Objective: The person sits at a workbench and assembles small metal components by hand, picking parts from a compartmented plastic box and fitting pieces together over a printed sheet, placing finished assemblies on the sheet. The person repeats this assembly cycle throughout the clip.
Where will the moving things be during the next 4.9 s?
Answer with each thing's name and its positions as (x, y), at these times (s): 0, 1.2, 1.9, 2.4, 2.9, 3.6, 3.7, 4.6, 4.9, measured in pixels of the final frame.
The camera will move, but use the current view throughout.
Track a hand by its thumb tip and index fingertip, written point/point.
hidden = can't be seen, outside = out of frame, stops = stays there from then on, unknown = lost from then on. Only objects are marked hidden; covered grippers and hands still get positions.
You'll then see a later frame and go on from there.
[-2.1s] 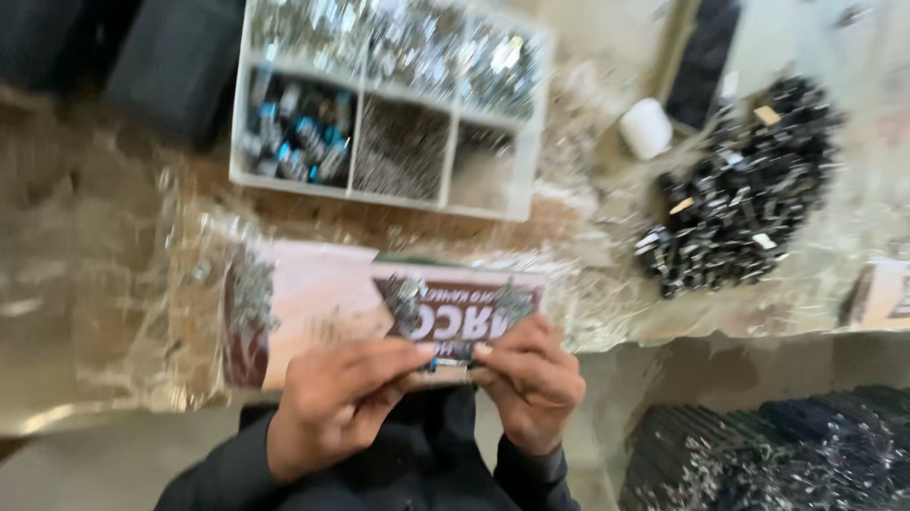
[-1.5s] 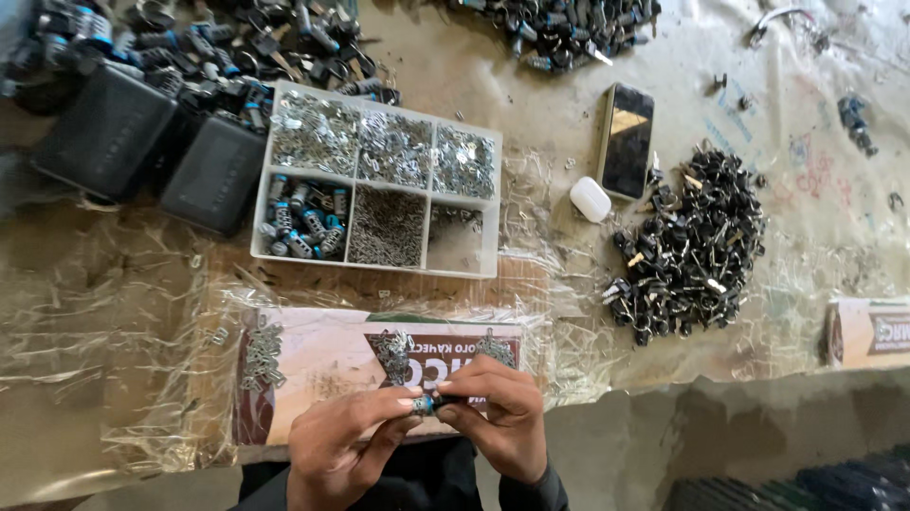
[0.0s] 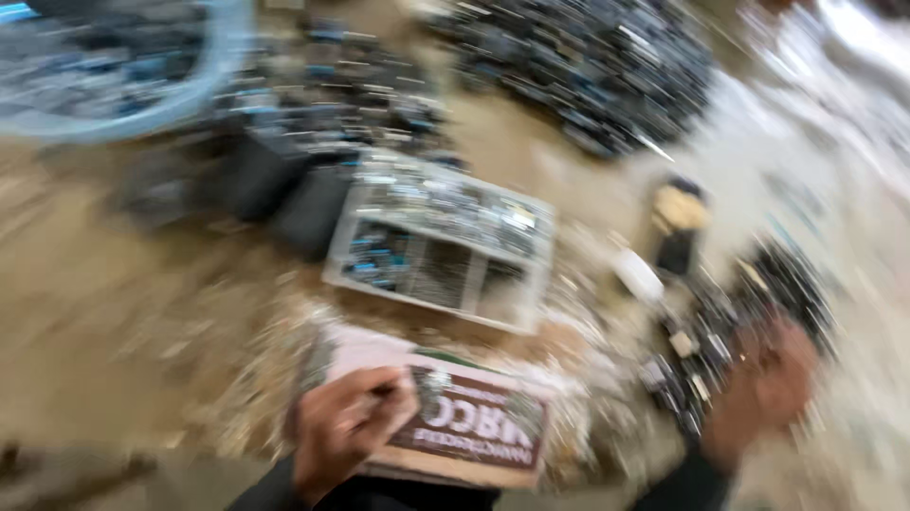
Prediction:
grey lock cylinder with blue cap: hidden hidden hidden hidden hidden (443, 305) (433, 289) (427, 274) (424, 282)
left hand: (397, 397)/(393, 374) (385, 409)/(321, 324) (356, 439)/(336, 346) (365, 254)/(365, 230) (359, 229)/(353, 225) (417, 321)/(437, 289) (405, 312)/(421, 282) (411, 288)/(408, 282) (413, 301)/(427, 256)
right hand: (749, 319)/(769, 317) (597, 388)/(601, 373) (574, 394)/(575, 376) (555, 411)/(540, 401) (455, 349)/(447, 347) (443, 325)/(444, 274) (453, 304)/(455, 266) (443, 280)/(443, 272) (441, 284)/(440, 272)

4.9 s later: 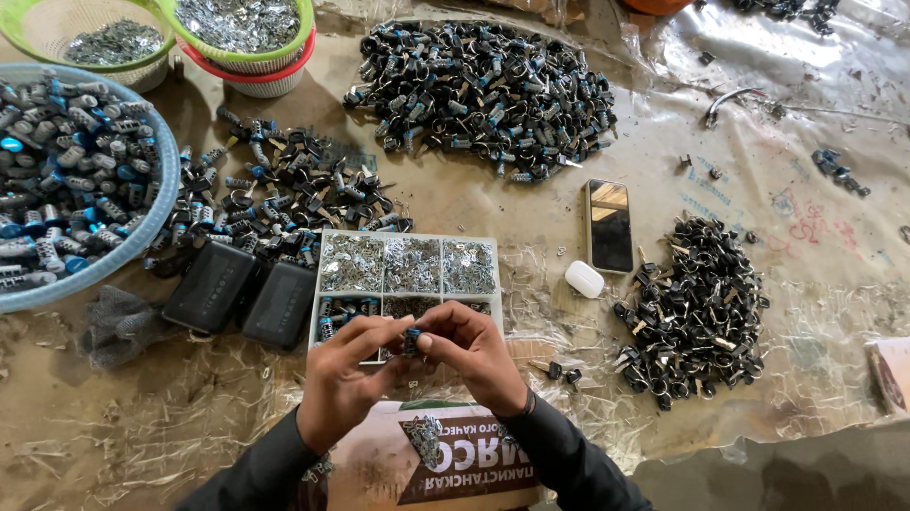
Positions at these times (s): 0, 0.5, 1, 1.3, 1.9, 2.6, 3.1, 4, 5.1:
grey lock cylinder with blue cap: (409, 342) (399, 327) (398, 327) (398, 327) (396, 325) (398, 328) (401, 327) (397, 325) (405, 334)
left hand: (404, 362)/(406, 320) (397, 344)/(396, 310) (395, 345)/(394, 310) (398, 341)/(393, 309) (400, 336)/(388, 308) (403, 337)/(393, 314) (398, 341)/(394, 311) (402, 340)/(388, 311) (401, 343)/(401, 320)
right hand: (425, 340)/(421, 328) (416, 327)/(424, 320) (411, 319)/(415, 314) (411, 322)/(415, 317) (414, 321)/(416, 321) (413, 331)/(415, 324) (416, 324)/(415, 311) (417, 324)/(416, 323) (424, 338)/(426, 330)

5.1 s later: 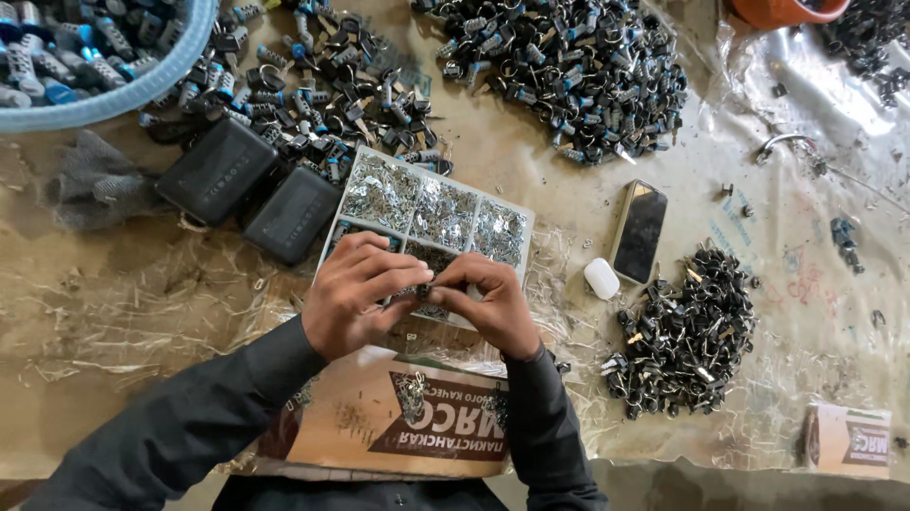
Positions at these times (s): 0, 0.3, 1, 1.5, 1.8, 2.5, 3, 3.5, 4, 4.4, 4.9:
grey lock cylinder with blue cap: (422, 290) (424, 284) (425, 285) (427, 285) (432, 286) (443, 288) (423, 274) stops
left hand: (414, 298)/(424, 275) (420, 297)/(423, 269) (410, 296)/(426, 272) (407, 297)/(430, 276) (397, 295)/(435, 271) (431, 299)/(447, 276) (418, 288)/(421, 254) (420, 286)/(423, 254) (420, 289)/(425, 255) (419, 288)/(423, 255) (420, 281)/(417, 251)
right hand: (436, 297)/(439, 289) (444, 278)/(448, 270) (433, 293)/(442, 266) (431, 292)/(441, 274) (441, 286)/(445, 264) (459, 284)/(456, 252) (446, 260)/(451, 256) (447, 263)/(456, 254) (436, 263)/(441, 258) stops

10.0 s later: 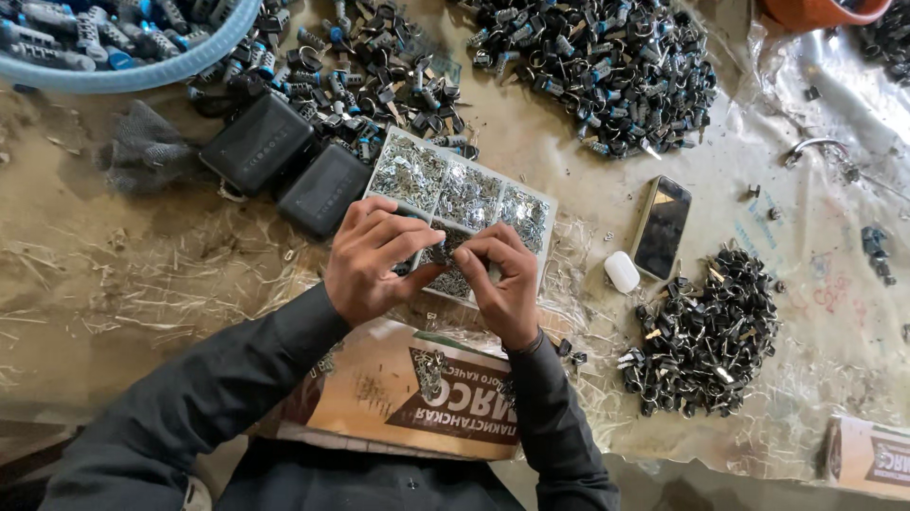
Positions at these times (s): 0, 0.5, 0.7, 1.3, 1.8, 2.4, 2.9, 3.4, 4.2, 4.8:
grey lock cylinder with blue cap: (438, 253) (438, 254) (437, 253) (432, 244) (428, 236) (432, 245) (435, 253) (439, 254) (375, 247) (378, 422)
left hand: (439, 267)/(437, 235) (439, 266)/(438, 237) (440, 266)/(438, 237) (429, 264)/(458, 223) (457, 247)/(459, 214) (462, 245)/(465, 211) (441, 264)/(440, 233) (435, 267)/(439, 238) (385, 268)/(371, 225) (406, 440)/(386, 414)
right hand: (459, 253)/(459, 254) (455, 254)/(456, 252) (456, 254)/(456, 252) (457, 244)/(464, 238) (468, 206)/(476, 206) (460, 218)/(469, 211) (485, 236)/(478, 229) (453, 254)/(457, 241) (695, 352)/(692, 344) (419, 497)/(424, 463)

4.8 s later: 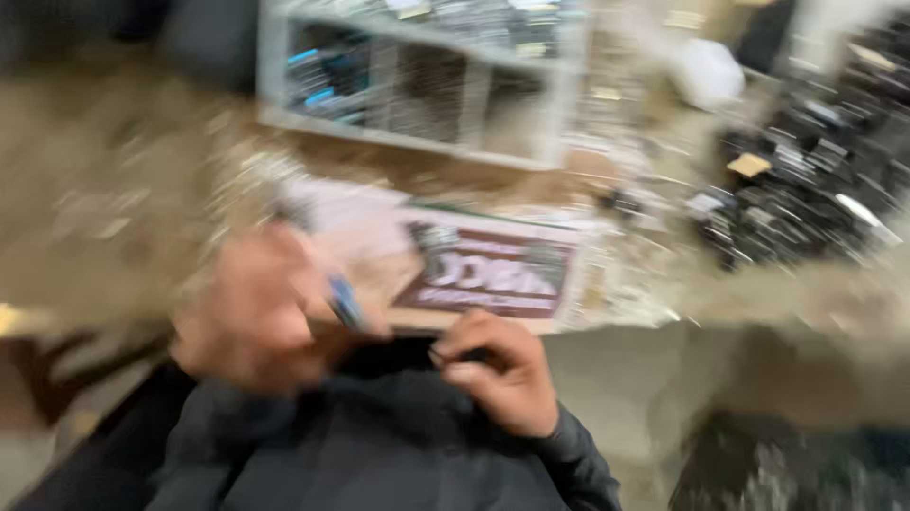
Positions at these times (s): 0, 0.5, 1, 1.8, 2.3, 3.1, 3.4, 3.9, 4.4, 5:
grey lock cylinder with blue cap: (344, 302) (171, 278) (248, 269) (388, 314) (397, 312) (294, 302) (421, 309) (421, 286) (413, 295) (441, 297)
left hand: (388, 319)/(352, 291) (209, 285)/(127, 269) (278, 285)/(216, 258) (398, 336)/(376, 292) (402, 331)/(392, 287) (315, 313)/(277, 284) (409, 323)/(401, 282) (417, 317)/(405, 270) (426, 314)/(416, 267) (438, 326)/(427, 270)
right hand: (429, 374)/(433, 339) (316, 339)/(318, 256) (326, 332)/(325, 263) (419, 309)/(437, 302) (423, 308)/(422, 302) (381, 347)/(355, 326) (453, 322)/(454, 311) (512, 254)/(514, 246) (516, 256)/(522, 258) (462, 288)/(479, 287)

